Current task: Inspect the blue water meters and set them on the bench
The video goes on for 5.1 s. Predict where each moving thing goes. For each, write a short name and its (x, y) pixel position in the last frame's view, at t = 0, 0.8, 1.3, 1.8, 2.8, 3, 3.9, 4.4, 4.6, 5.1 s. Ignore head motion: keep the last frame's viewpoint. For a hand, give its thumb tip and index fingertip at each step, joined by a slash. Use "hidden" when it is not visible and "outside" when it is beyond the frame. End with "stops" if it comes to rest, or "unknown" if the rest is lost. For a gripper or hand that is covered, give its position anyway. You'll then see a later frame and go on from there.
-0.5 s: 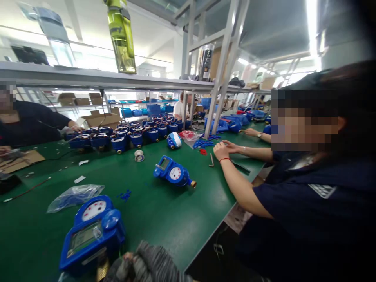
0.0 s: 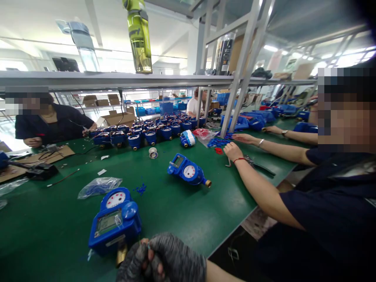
blue water meter: (116, 220) (116, 220) (116, 220) (116, 220) (123, 226) (112, 223) outside (44, 218) stops
blue water meter: (187, 171) (187, 171) (187, 171) (187, 171) (187, 171) (187, 171) (187, 171) (187, 171) (188, 170) (145, 222)
right hand: (141, 255)/(154, 263) (142, 262)/(144, 271) (139, 254)/(141, 263) (136, 254)/(136, 263) unknown

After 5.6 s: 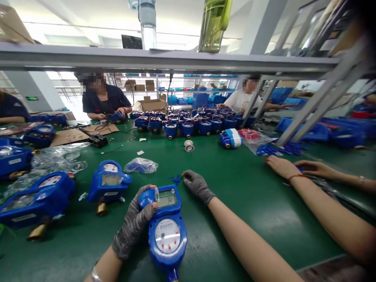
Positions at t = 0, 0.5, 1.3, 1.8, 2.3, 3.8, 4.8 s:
blue water meter: (165, 226) (167, 228) (166, 224) (168, 224) (166, 234) (164, 206) (160, 207)
left hand: (155, 202)/(152, 187) (155, 201)/(152, 188) (154, 203)/(151, 186) (155, 203)/(151, 186) (156, 205)/(150, 191) (148, 200)/(146, 187) (153, 200)/(148, 189)
right hand: (186, 180)/(183, 176) (186, 179)/(185, 179) (181, 220)/(177, 215) (180, 225)/(178, 222) (181, 245)/(180, 237) (153, 216)/(154, 218) (148, 241)/(153, 227)

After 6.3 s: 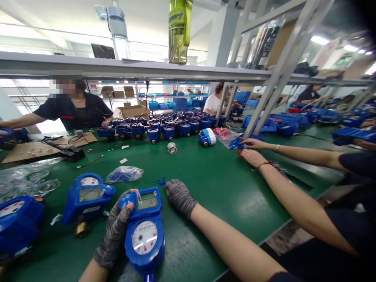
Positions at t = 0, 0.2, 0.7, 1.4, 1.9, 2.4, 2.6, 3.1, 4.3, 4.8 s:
blue water meter: (144, 227) (144, 227) (145, 227) (145, 228) (143, 228) (144, 226) (143, 226) (144, 225) (167, 222) (170, 223)
left hand: (130, 201)/(129, 188) (131, 201)/(130, 188) (131, 201)/(129, 188) (131, 201)/(132, 189) (129, 202)/(129, 190) (129, 204)/(129, 192) (128, 203)/(128, 192) (133, 205)/(133, 195) (175, 251)/(158, 229) (178, 253)/(165, 230)
right hand: (167, 187)/(167, 188) (170, 186)/(168, 186) (165, 192)/(163, 193) (163, 203)/(162, 203) (159, 197)/(156, 196) (170, 180)/(166, 176) (170, 174)/(165, 172) (169, 173)/(170, 173) (203, 213)/(201, 214) (194, 259)/(189, 256)

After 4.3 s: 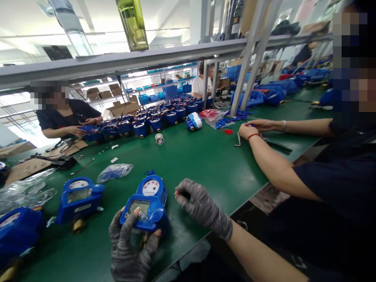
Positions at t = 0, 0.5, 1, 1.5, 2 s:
right hand: (178, 191)/(177, 193) (171, 230)/(168, 229) (174, 239)/(169, 233) (167, 223)/(163, 207) (163, 224)/(162, 208)

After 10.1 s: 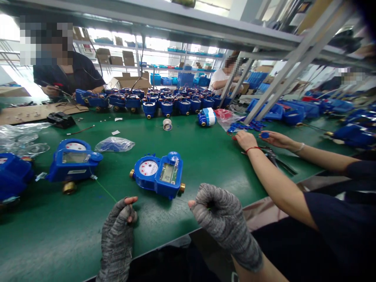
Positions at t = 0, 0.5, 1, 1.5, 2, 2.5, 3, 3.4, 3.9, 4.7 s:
green seal wire: (183, 201) (178, 201) (175, 201) stops
right hand: (190, 200)/(201, 211) (184, 201)/(195, 213) (182, 200)/(192, 212) (183, 200)/(193, 212) (182, 201)/(194, 213) (184, 202)/(193, 213) (183, 204)/(194, 215) (183, 203)/(195, 216) (181, 199)/(192, 211) (181, 200)/(191, 212)

